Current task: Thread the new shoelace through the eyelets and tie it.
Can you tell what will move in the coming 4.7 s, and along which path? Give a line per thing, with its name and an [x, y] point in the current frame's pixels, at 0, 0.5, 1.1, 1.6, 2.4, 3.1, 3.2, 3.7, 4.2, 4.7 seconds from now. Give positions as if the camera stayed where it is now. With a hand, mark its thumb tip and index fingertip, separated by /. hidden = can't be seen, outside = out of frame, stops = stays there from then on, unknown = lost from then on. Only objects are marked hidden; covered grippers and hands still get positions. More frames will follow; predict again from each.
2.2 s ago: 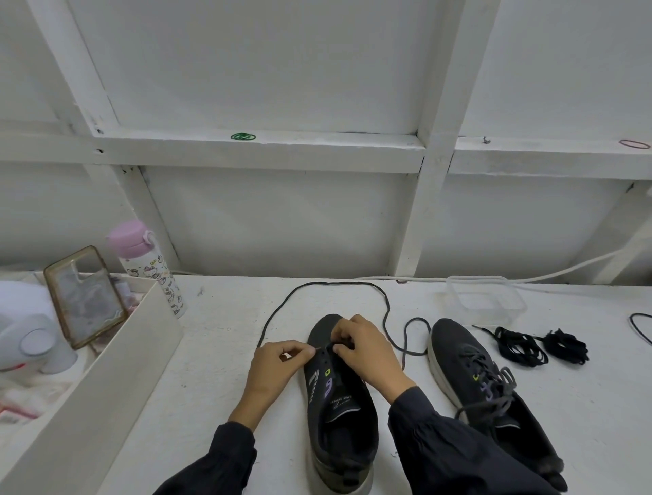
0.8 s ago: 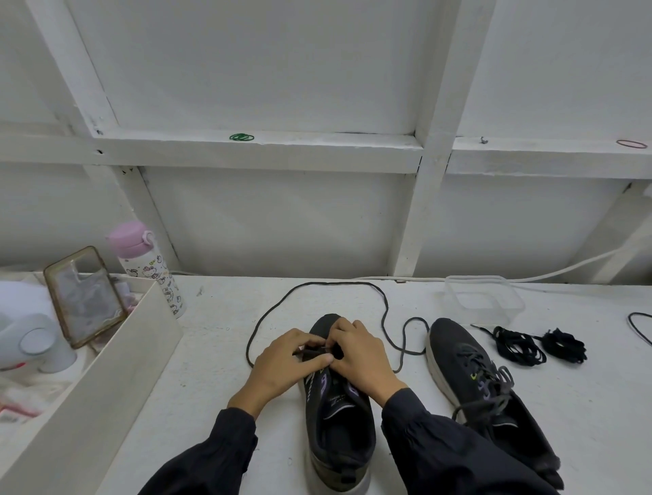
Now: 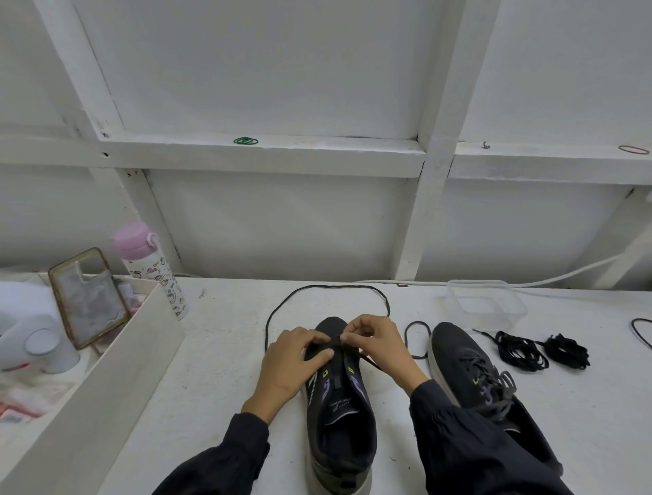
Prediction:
loose black shoelace: [341, 286] [341, 286] [342, 285] [327, 301] [341, 302] [342, 304] [341, 301] [335, 306] [347, 305] [357, 301]
left hand: [333, 349]/[331, 339] [332, 344]/[333, 339] [351, 347]/[348, 345] [348, 352]/[345, 344] [356, 336]/[355, 334] [357, 349]/[357, 344] [356, 351]/[356, 345] [355, 345]/[355, 345] [357, 347]/[354, 351] [353, 343]/[357, 345]
right hand: [342, 336]/[344, 337] [331, 338]/[328, 334] [340, 336]/[334, 336] [329, 270]/[328, 268] [326, 323]/[339, 329] [328, 291]/[335, 296] [329, 277]/[334, 281] [347, 275]/[345, 265] [373, 269]/[371, 275] [401, 265]/[401, 258]

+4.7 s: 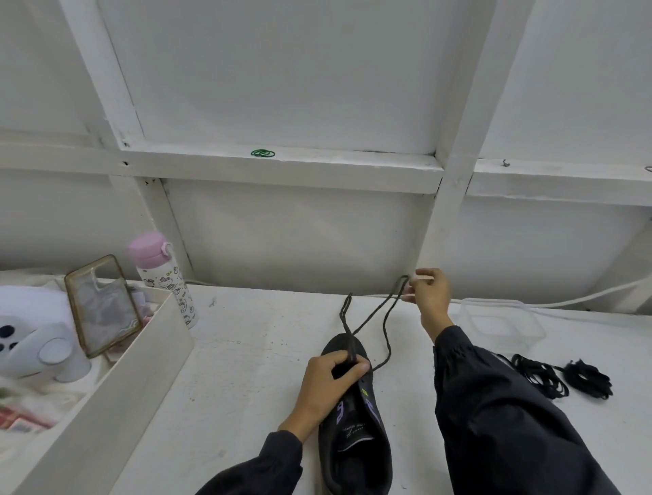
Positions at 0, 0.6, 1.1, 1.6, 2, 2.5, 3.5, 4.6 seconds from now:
loose black shoelace: [369, 316] [351, 327] [358, 319] [354, 318] [360, 335] [363, 318] [345, 331] [348, 324]
left hand: [365, 362]/[368, 364] [368, 366]/[367, 360] [368, 369]/[366, 364] [366, 365]/[366, 366] [368, 365]/[366, 367] [369, 369]/[368, 365] [367, 368]/[366, 363] [375, 372]/[360, 334]
right hand: [415, 282]/[414, 274] [347, 338]/[351, 342] [356, 295]/[357, 300] [371, 299]/[367, 304] [383, 378]/[378, 364] [375, 303]/[381, 297] [340, 349]/[347, 354] [346, 336]/[349, 336]

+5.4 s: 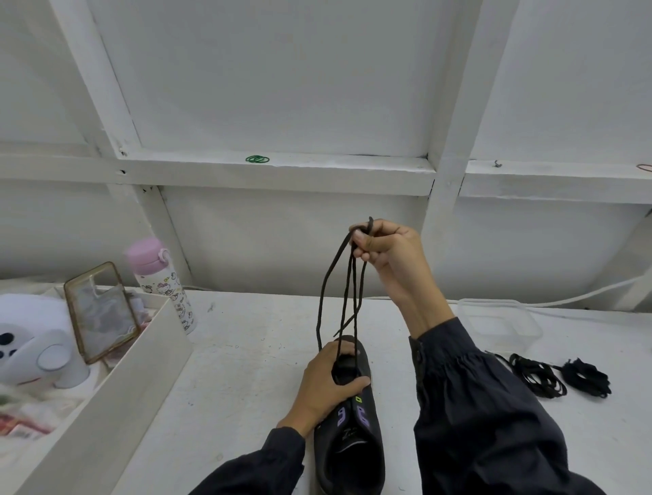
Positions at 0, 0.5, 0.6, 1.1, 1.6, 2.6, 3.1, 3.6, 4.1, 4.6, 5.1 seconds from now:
loose black shoelace: [349, 291] [352, 293] [351, 299] [367, 324] [374, 337] [382, 366] [382, 369] [390, 381] [306, 340] [299, 338] [300, 338]
left hand: [371, 379]/[358, 351] [367, 363]/[354, 363] [366, 350]/[359, 349] [300, 338]/[292, 318] [281, 344]/[286, 346] [307, 326]/[314, 317] [360, 336]/[363, 331] [337, 302]/[348, 290] [295, 347]/[310, 349] [340, 377]/[340, 383] [350, 380]/[351, 374]
right hand: [351, 240]/[351, 234] [361, 241]/[363, 242] [366, 250]/[370, 252] [428, 306]/[426, 310] [413, 337]/[425, 317] [388, 319]/[383, 302] [388, 314]/[381, 314] [400, 295]/[394, 298] [365, 359]/[360, 358] [362, 379]/[359, 381] [359, 377]/[357, 377]

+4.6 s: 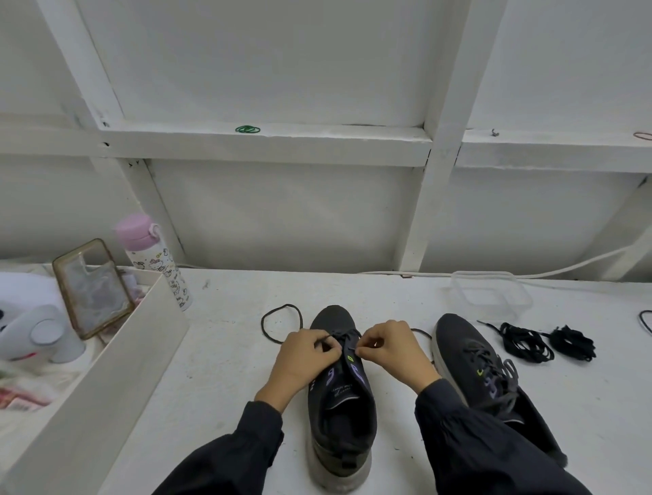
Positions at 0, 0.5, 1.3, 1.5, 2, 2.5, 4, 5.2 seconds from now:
loose black shoelace: [295, 311] [296, 311] [295, 308] [286, 307] [292, 309] [293, 309] [294, 308] [351, 327]
left hand: [337, 347]/[337, 353] [346, 350]/[347, 344] [331, 323]/[333, 327] [323, 314]/[324, 315] [319, 350]/[321, 349] [320, 351]/[323, 353] [327, 350]/[328, 348] [333, 340]/[331, 343]
right hand: [358, 349]/[355, 351] [355, 347]/[353, 347] [340, 344]/[337, 332] [345, 325]/[346, 330] [345, 347]/[338, 350] [340, 350]/[331, 350] [330, 355]/[326, 347] [342, 335]/[341, 335]

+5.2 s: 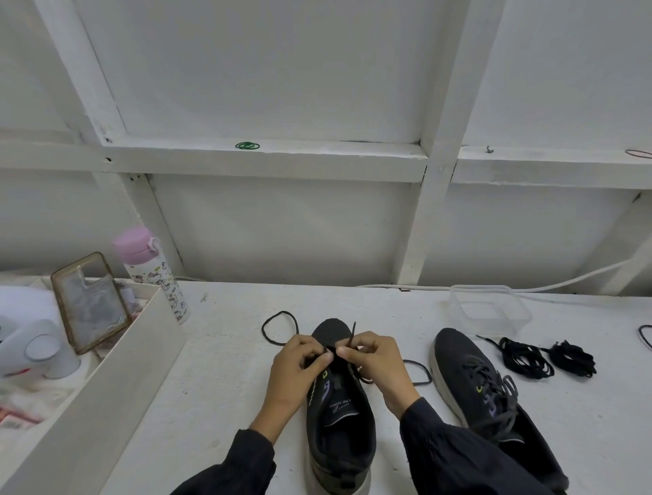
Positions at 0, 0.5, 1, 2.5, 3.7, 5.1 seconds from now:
loose black shoelace: [348, 342] [329, 348] [343, 339] [342, 298] [344, 325] [340, 313]
left hand: [331, 355]/[329, 358] [329, 354]/[330, 354] [337, 362]/[334, 355] [348, 360]/[344, 348] [356, 356]/[346, 339] [357, 357]/[348, 337]
right hand: [339, 350]/[339, 350] [324, 352]/[324, 346] [340, 333]/[338, 337] [346, 260]/[350, 261] [335, 323]/[341, 327] [325, 336]/[337, 335]

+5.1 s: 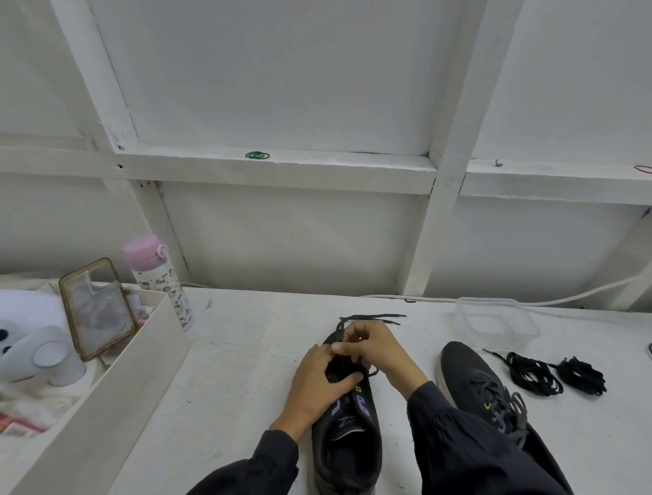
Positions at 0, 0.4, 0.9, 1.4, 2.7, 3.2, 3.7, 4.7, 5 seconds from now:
loose black shoelace: [346, 325] [347, 329] [346, 288] [354, 296] [376, 369] [346, 379] [348, 378] [357, 388] [354, 389]
left hand: [363, 370]/[354, 349] [365, 373]/[358, 353] [365, 377]/[353, 355] [362, 362]/[357, 344] [315, 341]/[330, 334] [260, 359]/[288, 349] [308, 349]/[310, 348] [354, 384]/[357, 382] [357, 383]/[357, 384]
right hand: [331, 347]/[344, 347] [337, 334]/[349, 337] [343, 242]/[351, 244] [350, 249]/[364, 249] [371, 327]/[368, 320] [403, 336]/[396, 326] [377, 332]/[375, 334] [365, 379]/[361, 382] [347, 383]/[360, 382]

